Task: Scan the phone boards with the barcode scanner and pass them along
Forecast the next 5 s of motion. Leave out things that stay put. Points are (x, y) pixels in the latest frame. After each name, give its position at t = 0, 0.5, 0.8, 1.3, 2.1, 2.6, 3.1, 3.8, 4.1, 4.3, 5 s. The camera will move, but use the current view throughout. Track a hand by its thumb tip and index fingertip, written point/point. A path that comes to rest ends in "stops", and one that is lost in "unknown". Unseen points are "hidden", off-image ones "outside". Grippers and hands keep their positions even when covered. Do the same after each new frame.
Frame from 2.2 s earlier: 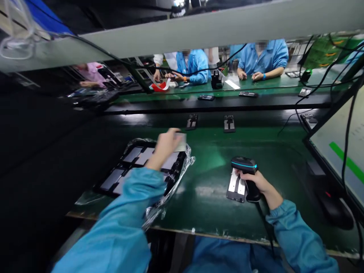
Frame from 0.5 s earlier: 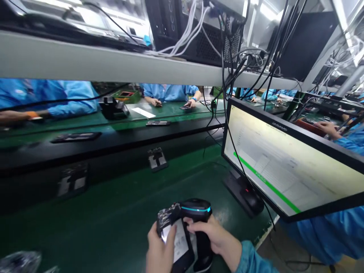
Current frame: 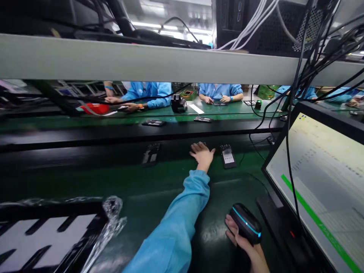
black barcode scanner: (246, 227) (237, 240) (211, 266) outside (180, 235) (185, 247) (203, 256) outside outside outside outside
black open-backed phone: (193, 157) (189, 162) (179, 192) (190, 199) (189, 187) (187, 195) (189, 229) (184, 227) (185, 215) (185, 231) (187, 235)
left hand: (217, 149)/(204, 144) (193, 156)/(197, 159) (156, 203)/(180, 180) (168, 209)/(188, 188) (187, 208)/(193, 206) (184, 212)/(187, 215) (181, 216)/(185, 211) (159, 213)/(167, 211) (158, 217)/(171, 215) (162, 217)/(169, 220) (161, 225)/(163, 222)
right hand: (235, 235)/(229, 225) (229, 245)/(225, 231) outside outside (168, 264)/(176, 230) outside/(184, 235) outside/(192, 261) outside outside outside outside

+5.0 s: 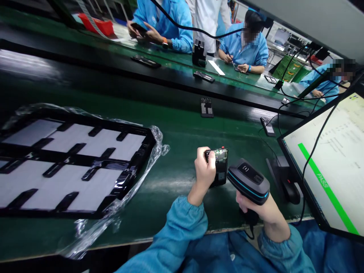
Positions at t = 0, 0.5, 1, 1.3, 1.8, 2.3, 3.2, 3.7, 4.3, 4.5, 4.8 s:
black barcode scanner: (249, 184) (255, 190) (258, 194) (258, 195) (249, 192) (246, 189) (252, 193) (260, 196) (269, 199) (269, 185) (259, 163)
black open-backed phone: (219, 166) (221, 167) (225, 166) (226, 165) (228, 163) (229, 162) (227, 166) (232, 170) (240, 170) (236, 176) (223, 179)
left hand: (211, 152)/(210, 151) (213, 155)/(210, 153) (216, 156)/(212, 154) (218, 156)/(214, 154) (220, 158)/(214, 156) (220, 158)/(215, 155) (220, 157)/(217, 156) (223, 159)/(220, 156) (228, 158)/(225, 155) (231, 151)/(228, 149) (227, 154)/(226, 155)
right hand: (236, 197)/(239, 200) (243, 206)/(246, 210) (245, 211)/(247, 216) (243, 209)/(247, 215) (236, 211)/(244, 214) (235, 209)/(242, 213) (235, 208)/(241, 210) (244, 211)/(248, 216) (256, 218)/(257, 221) (257, 197)/(255, 191) (255, 173)/(251, 169)

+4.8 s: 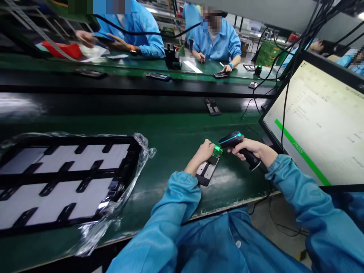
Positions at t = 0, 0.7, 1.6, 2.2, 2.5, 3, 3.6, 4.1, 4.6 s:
black barcode scanner: (236, 143) (237, 142) (226, 142) (237, 142) (236, 162) (220, 152) (217, 155) (221, 154) (224, 148)
black open-backed phone: (209, 165) (209, 165) (212, 167) (213, 162) (210, 168) (211, 172) (211, 172) (211, 172) (215, 174)
white phone battery: (24, 160) (24, 160) (24, 160) (24, 160) (24, 160) (31, 152) (193, 143) (195, 139) (215, 173)
left hand: (213, 144)/(212, 146) (213, 145)/(212, 147) (218, 148)/(214, 145) (217, 155)/(213, 141) (220, 154)/(215, 146) (50, 152)/(38, 150) (193, 135)/(190, 129) (194, 134)/(188, 129) (212, 168)/(211, 160)
right hand: (233, 152)/(231, 150) (236, 152)/(233, 152) (225, 153)/(224, 151) (228, 152)/(228, 148) (228, 169)/(226, 164) (214, 153)/(210, 153) (213, 161)/(212, 159) (216, 162)/(213, 156) (221, 149)/(219, 148)

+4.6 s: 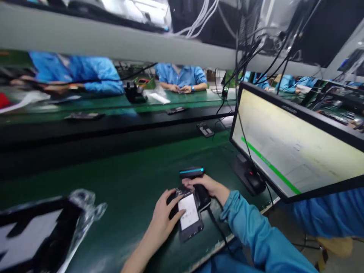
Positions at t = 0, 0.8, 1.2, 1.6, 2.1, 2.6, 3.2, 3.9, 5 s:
black barcode scanner: (195, 178) (219, 178) (216, 180) (213, 181) (198, 211) (171, 208) (155, 204) (170, 199) (160, 207)
black open-backed phone: (188, 214) (186, 139) (187, 134) stops
black open-backed phone: (206, 130) (206, 130) (212, 123) (171, 158) (164, 184) (164, 191) (162, 187) (163, 191) (161, 187)
white phone battery: (188, 212) (188, 138) (188, 134) stops
left hand: (184, 207)/(184, 196) (187, 136)/(175, 130) (219, 123)/(208, 121) (159, 158)/(173, 144) (154, 179)/(162, 171) (150, 177)/(151, 182) (134, 181)/(143, 189) (139, 184)/(139, 188) (138, 191)/(132, 192)
right hand: (190, 182)/(189, 180) (215, 184)/(211, 181) unknown

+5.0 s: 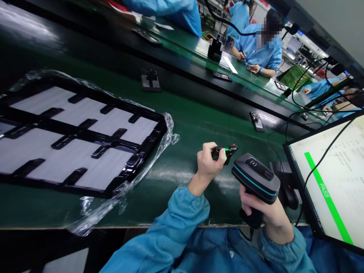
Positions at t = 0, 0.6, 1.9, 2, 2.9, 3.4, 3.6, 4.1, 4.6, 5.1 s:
black barcode scanner: (256, 181) (257, 181) (257, 182) (257, 182) (259, 166) (250, 157) stops
black open-backed phone: (226, 154) (225, 155) (226, 155) (226, 155) (219, 164) (215, 170) stops
right hand: (241, 196)/(241, 203) (243, 196)/(242, 199) (242, 197)/(243, 201) (242, 197)/(243, 201) (248, 180)/(245, 175) (249, 168)/(243, 165) stops

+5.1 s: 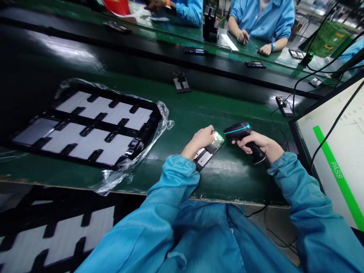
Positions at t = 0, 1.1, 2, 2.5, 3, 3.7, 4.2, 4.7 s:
black barcode scanner: (241, 134) (236, 130) (243, 130) (244, 126) (237, 131) (233, 133) (233, 133) (235, 135)
left hand: (215, 133)/(213, 135) (216, 133)/(214, 134) (214, 135)/(214, 133) (220, 150)/(216, 134) stops
right hand: (240, 145)/(235, 143) (237, 140)/(232, 140) (241, 139)/(236, 138) (236, 135)/(241, 138) (230, 141)/(236, 142) (225, 141)/(232, 143) (226, 142)/(233, 144) (227, 144)/(234, 145)

